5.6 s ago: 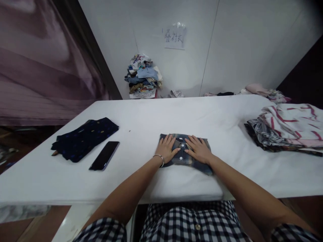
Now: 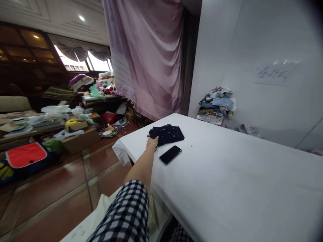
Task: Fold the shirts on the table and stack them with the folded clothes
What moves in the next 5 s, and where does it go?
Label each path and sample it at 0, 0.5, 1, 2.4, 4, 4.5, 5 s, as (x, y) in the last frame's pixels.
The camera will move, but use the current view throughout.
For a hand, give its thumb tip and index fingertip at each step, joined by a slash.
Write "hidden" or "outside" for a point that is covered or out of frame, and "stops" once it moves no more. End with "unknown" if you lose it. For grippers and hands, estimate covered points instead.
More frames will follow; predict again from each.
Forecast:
navy polka-dot shirt: (167, 134) (169, 131) (220, 119) (262, 213) hidden (167, 137) (166, 137)
brown patterned shirt: hidden hidden (215, 144) (277, 184) hidden (163, 125) (163, 125)
left hand: (159, 137)/(154, 138) (163, 126)/(161, 125) (206, 114)/(205, 111) (237, 184)/(229, 170) unknown

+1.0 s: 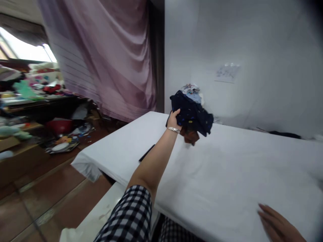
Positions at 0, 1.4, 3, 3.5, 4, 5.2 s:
navy polka-dot shirt: (192, 114) (227, 182) hidden (145, 139) (143, 138) (145, 126)
brown patterned shirt: (190, 136) (234, 157) hidden (142, 140) stops
left hand: (180, 110)/(179, 108) (211, 166)/(204, 156) unknown

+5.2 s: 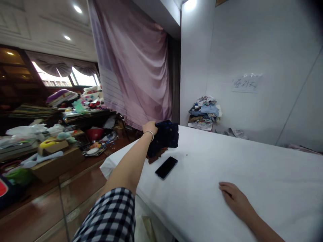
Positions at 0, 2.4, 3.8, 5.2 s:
navy polka-dot shirt: (164, 136) (264, 161) (264, 186) (283, 218)
left hand: (156, 129)/(156, 127) (236, 115)/(232, 114) (240, 204)/(240, 208) (204, 168)/(202, 170)
right hand: (223, 191)/(219, 190) outside outside outside

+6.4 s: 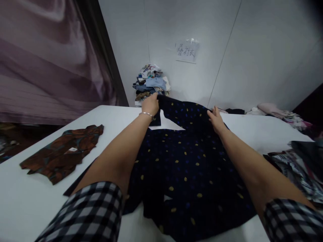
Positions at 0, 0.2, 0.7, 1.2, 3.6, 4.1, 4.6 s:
navy polka-dot shirt: (189, 171) (191, 171) (198, 174) (191, 171) (188, 151) (197, 156) (196, 157)
left hand: (160, 104)/(158, 98) (168, 124)/(168, 118) (153, 123)/(153, 125) (154, 146)/(155, 144) (133, 169)/(130, 164) (119, 172)/(116, 161) (132, 161)/(131, 158)
right hand: (208, 113)/(211, 108) (205, 128)/(205, 122) (237, 140)/(237, 141) (247, 153)/(253, 149) (248, 160)/(250, 158) (270, 171)/(270, 170) (264, 172)/(268, 171)

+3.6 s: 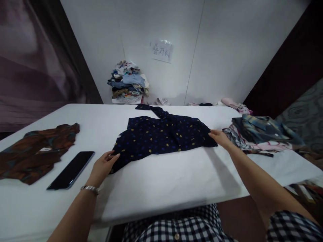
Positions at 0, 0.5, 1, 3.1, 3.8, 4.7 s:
navy polka-dot shirt: (167, 134) (172, 135) (173, 139) (166, 135) (172, 134) (173, 139)
left hand: (120, 155)/(115, 153) (107, 155)/(102, 148) (117, 150)/(116, 148) unknown
right hand: (207, 134)/(209, 133) (219, 139)/(220, 139) (218, 142)/(220, 141) (201, 120)/(201, 122) (219, 146)/(220, 143) (194, 152)/(190, 144)

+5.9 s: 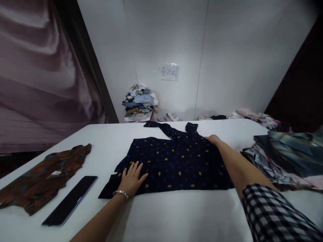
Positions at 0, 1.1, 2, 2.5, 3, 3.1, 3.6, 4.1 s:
left hand: (145, 174)/(142, 164) (146, 174)/(142, 164) (147, 173)/(144, 164) (170, 188)/(169, 176) (140, 144)/(140, 143) (140, 141)/(141, 141) (132, 158)/(132, 157) (126, 179)/(123, 180)
right hand: (205, 137)/(207, 141) (198, 132)/(199, 135) (176, 207)/(170, 202) (178, 207)/(170, 186) (215, 170)/(209, 158) (216, 167)/(210, 158) (231, 172)/(222, 167) (231, 184)/(221, 179)

